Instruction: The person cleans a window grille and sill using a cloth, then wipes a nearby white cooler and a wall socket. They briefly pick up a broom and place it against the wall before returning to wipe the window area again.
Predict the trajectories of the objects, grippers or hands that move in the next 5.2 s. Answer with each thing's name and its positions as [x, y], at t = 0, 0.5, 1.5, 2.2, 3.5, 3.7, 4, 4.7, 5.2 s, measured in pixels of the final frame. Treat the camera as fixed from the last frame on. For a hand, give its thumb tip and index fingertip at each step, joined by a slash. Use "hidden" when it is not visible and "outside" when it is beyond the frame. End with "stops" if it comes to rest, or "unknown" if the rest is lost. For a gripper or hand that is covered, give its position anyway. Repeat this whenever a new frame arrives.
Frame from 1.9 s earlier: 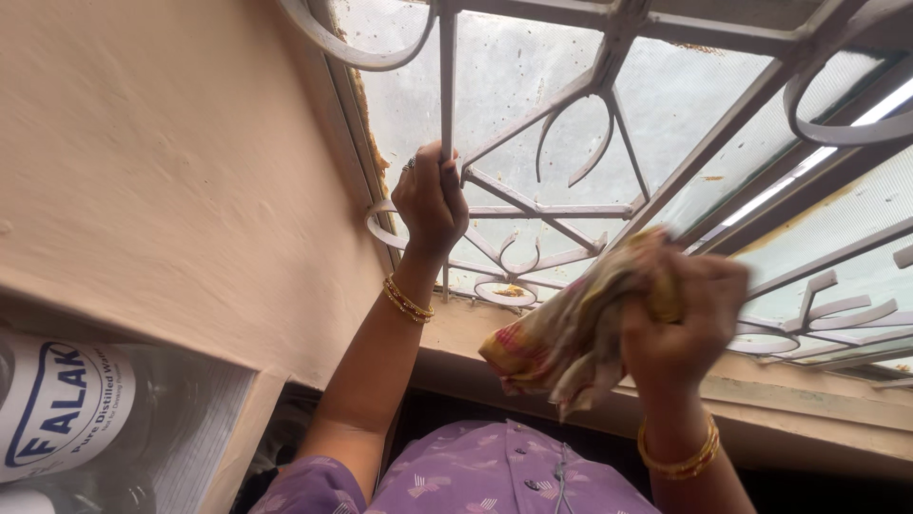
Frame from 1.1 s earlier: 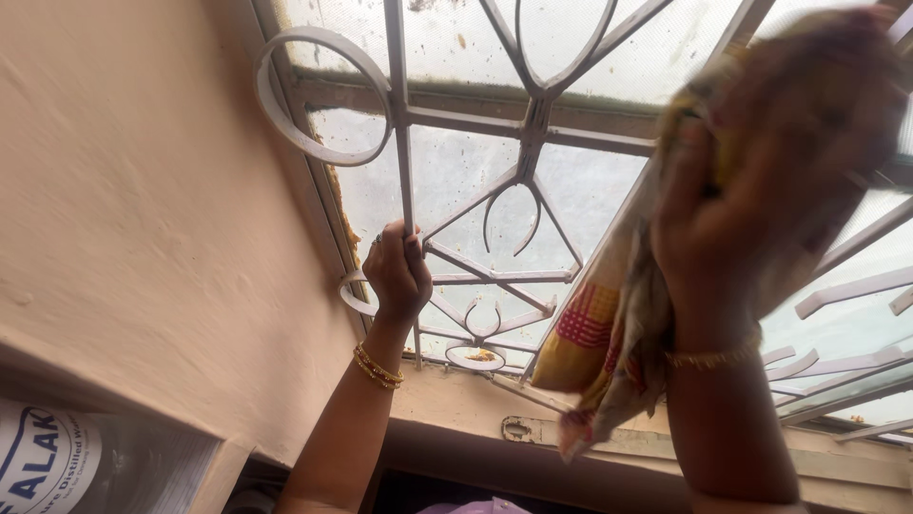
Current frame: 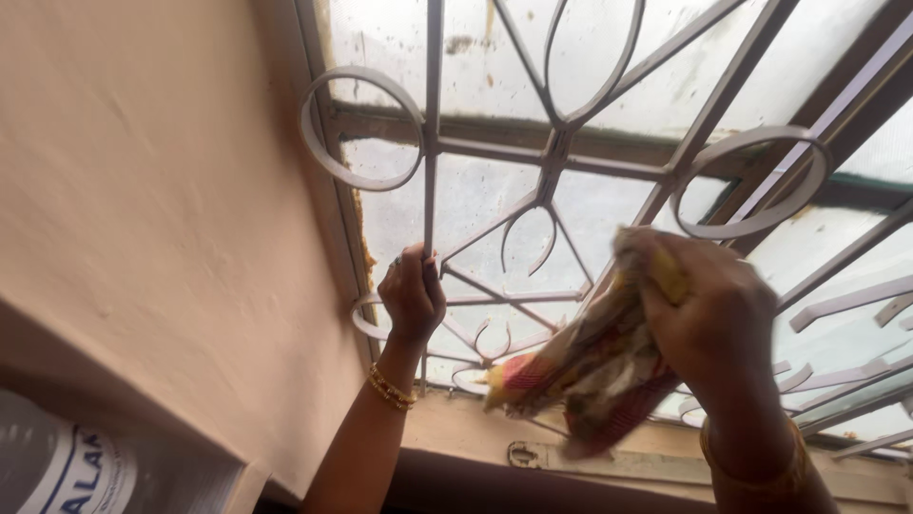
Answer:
yellow and red patterned cloth: [606, 343] [724, 206] [701, 251] [655, 300] [641, 354] [656, 364] [645, 313] [626, 320] [623, 318]
right hand: [637, 256]/[657, 233] [636, 139]/[640, 118] [759, 154]/[802, 133] [671, 189]/[748, 165] [654, 352]/[661, 325] [681, 345]/[685, 325] [615, 254]/[635, 224] [613, 291]/[626, 259] [613, 269]/[649, 234]

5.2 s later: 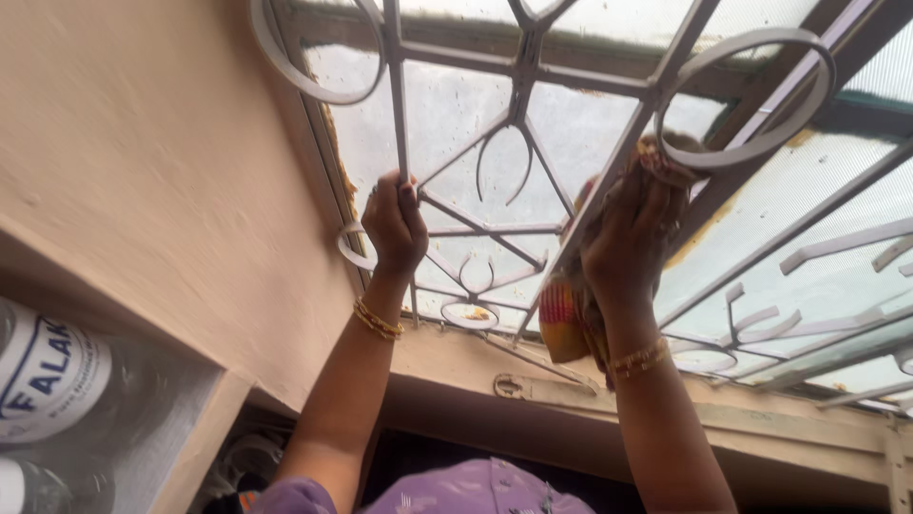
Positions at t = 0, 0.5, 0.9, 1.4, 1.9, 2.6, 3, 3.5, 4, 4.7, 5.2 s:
yellow and red patterned cloth: [606, 250] [636, 225] [527, 217] [493, 284] [418, 238] [316, 149] [403, 109] [410, 192] [357, 232] [370, 261] [388, 301]
left hand: [404, 184]/[409, 178] [406, 181]/[414, 177] [404, 180]/[411, 178] [406, 182]/[400, 178] [323, 281]/[326, 288] [328, 310]/[334, 306] [314, 311]/[318, 309] [305, 341]/[309, 337] [323, 345]/[328, 346] [331, 333]/[334, 337] [302, 357]/[309, 362]
right hand: [602, 200]/[640, 159] [630, 210]/[648, 187] [520, 175]/[562, 145] [486, 253]/[524, 242] [394, 231]/[390, 215] [291, 121]/[274, 74] [351, 72]/[334, 62] [393, 209]/[382, 186] [328, 231]/[327, 201] [340, 269]/[330, 252] [395, 306]/[391, 280]

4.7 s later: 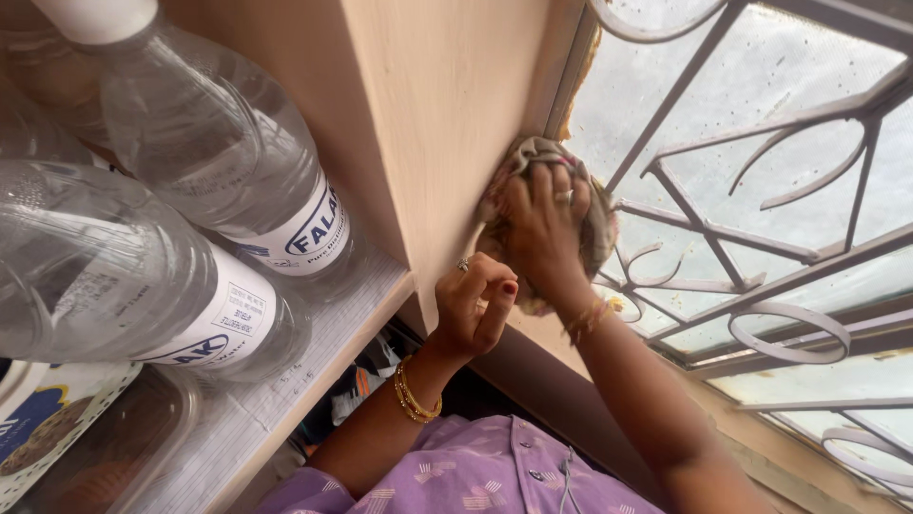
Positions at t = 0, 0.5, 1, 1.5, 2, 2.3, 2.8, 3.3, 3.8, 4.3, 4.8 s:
yellow and red patterned cloth: [549, 214] [543, 259] [523, 239] [561, 286] [562, 310] [543, 304] [537, 306] [608, 340] [602, 341] [632, 367] [655, 330]
left hand: [512, 275]/[509, 279] [480, 288]/[479, 293] [499, 292]/[495, 297] [492, 296]/[489, 299] [525, 313]/[518, 315] [499, 310]/[494, 313] [482, 321]/[477, 327] [555, 323]/[547, 327] [578, 337]/[571, 340] [547, 319]/[541, 322] [648, 328]/[652, 287]
right hand: [516, 213]/[515, 193] [547, 267]/[554, 239] [509, 249]/[514, 221] [553, 290]/[568, 265] [574, 331]/[573, 315] [534, 323]/[536, 296] [497, 318]/[508, 284] [572, 342]/[585, 321] [584, 327]/[607, 308] [638, 349]/[656, 333] [631, 334]/[674, 309]

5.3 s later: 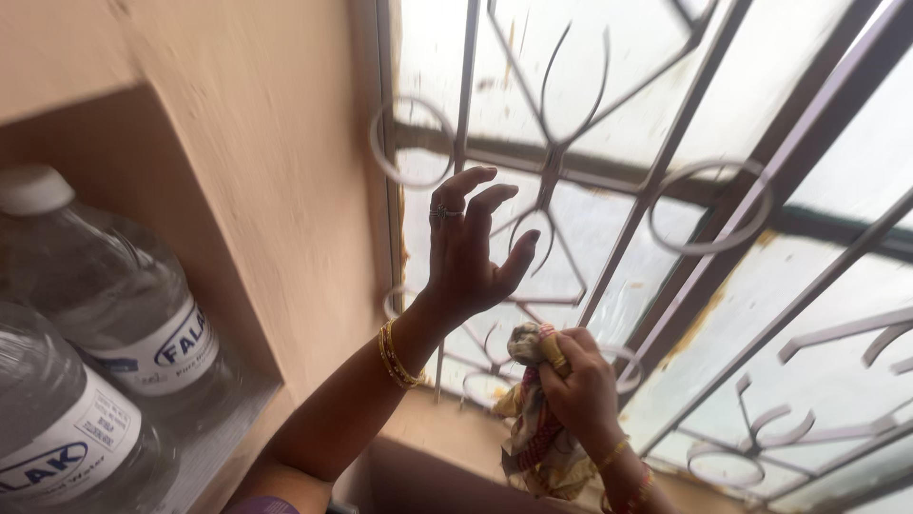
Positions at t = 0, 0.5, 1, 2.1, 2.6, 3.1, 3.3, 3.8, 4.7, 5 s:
yellow and red patterned cloth: [539, 407] outside [681, 125] outside outside outside outside outside [542, 58] [533, 54]
left hand: [530, 235]/[508, 191] [575, 59]/outside [547, 66]/outside [542, 65]/[539, 13] [581, 65]/outside [557, 56]/[530, 13] [544, 105]/[510, 19] [435, 5]/outside [445, 15]/outside outside
right hand: [546, 350]/[547, 336] outside [655, 73]/[716, 6] outside outside outside outside outside [463, 24]/outside [465, 19]/outside

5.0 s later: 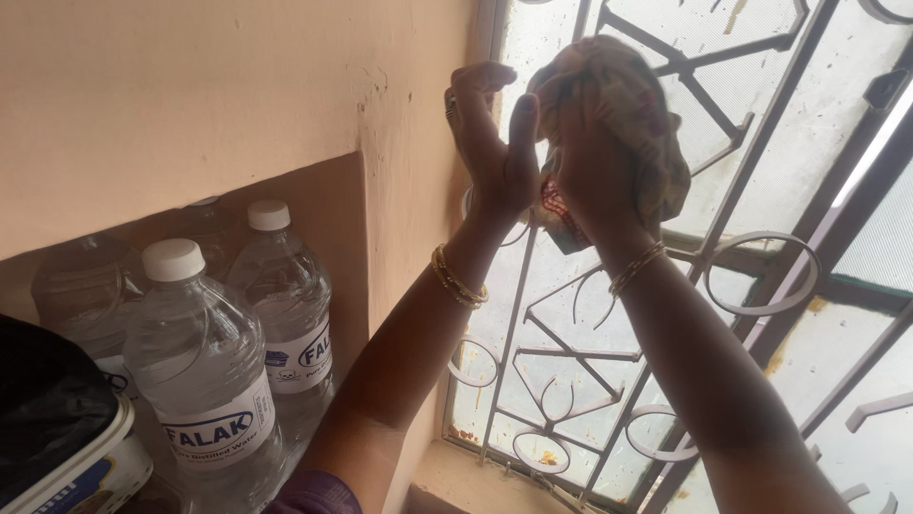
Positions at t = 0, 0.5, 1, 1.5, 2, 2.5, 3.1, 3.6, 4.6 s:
yellow and red patterned cloth: [613, 136] [606, 181] [592, 254] [747, 218] [741, 181] [737, 220] [822, 114] outside [842, 256]
left hand: [526, 94]/[509, 71] [530, 80]/[524, 68] [520, 98]/[518, 80] [646, 175]/[612, 131] [636, 178]/[611, 138] [610, 176]/[611, 159] [607, 180]/[610, 156] [610, 181]/[612, 160] [631, 206]/[617, 155]
right hand: [562, 111]/[563, 87] [563, 151]/[578, 114] [560, 265]/[562, 223] [706, 182]/[709, 133] [708, 140]/[723, 104] [712, 172]/[702, 164] [793, 46]/[791, 33] outside outside

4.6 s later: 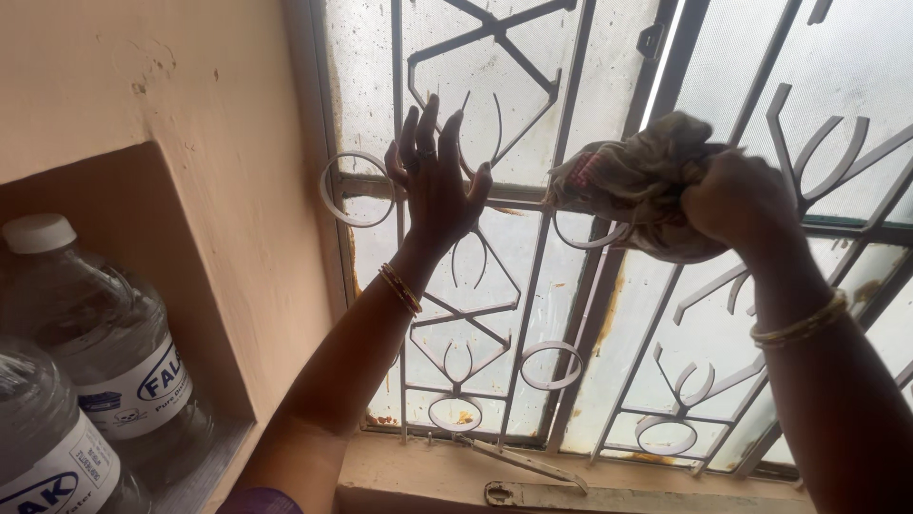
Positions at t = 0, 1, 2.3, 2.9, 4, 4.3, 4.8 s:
yellow and red patterned cloth: [649, 186] [684, 392] [788, 346] outside outside outside outside
left hand: [480, 166]/[457, 118] [570, 394]/[563, 368] [713, 459]/[721, 447] outside outside outside outside
right hand: [698, 177]/[706, 170] [691, 376]/[690, 358] [774, 366]/[801, 350] outside outside outside outside

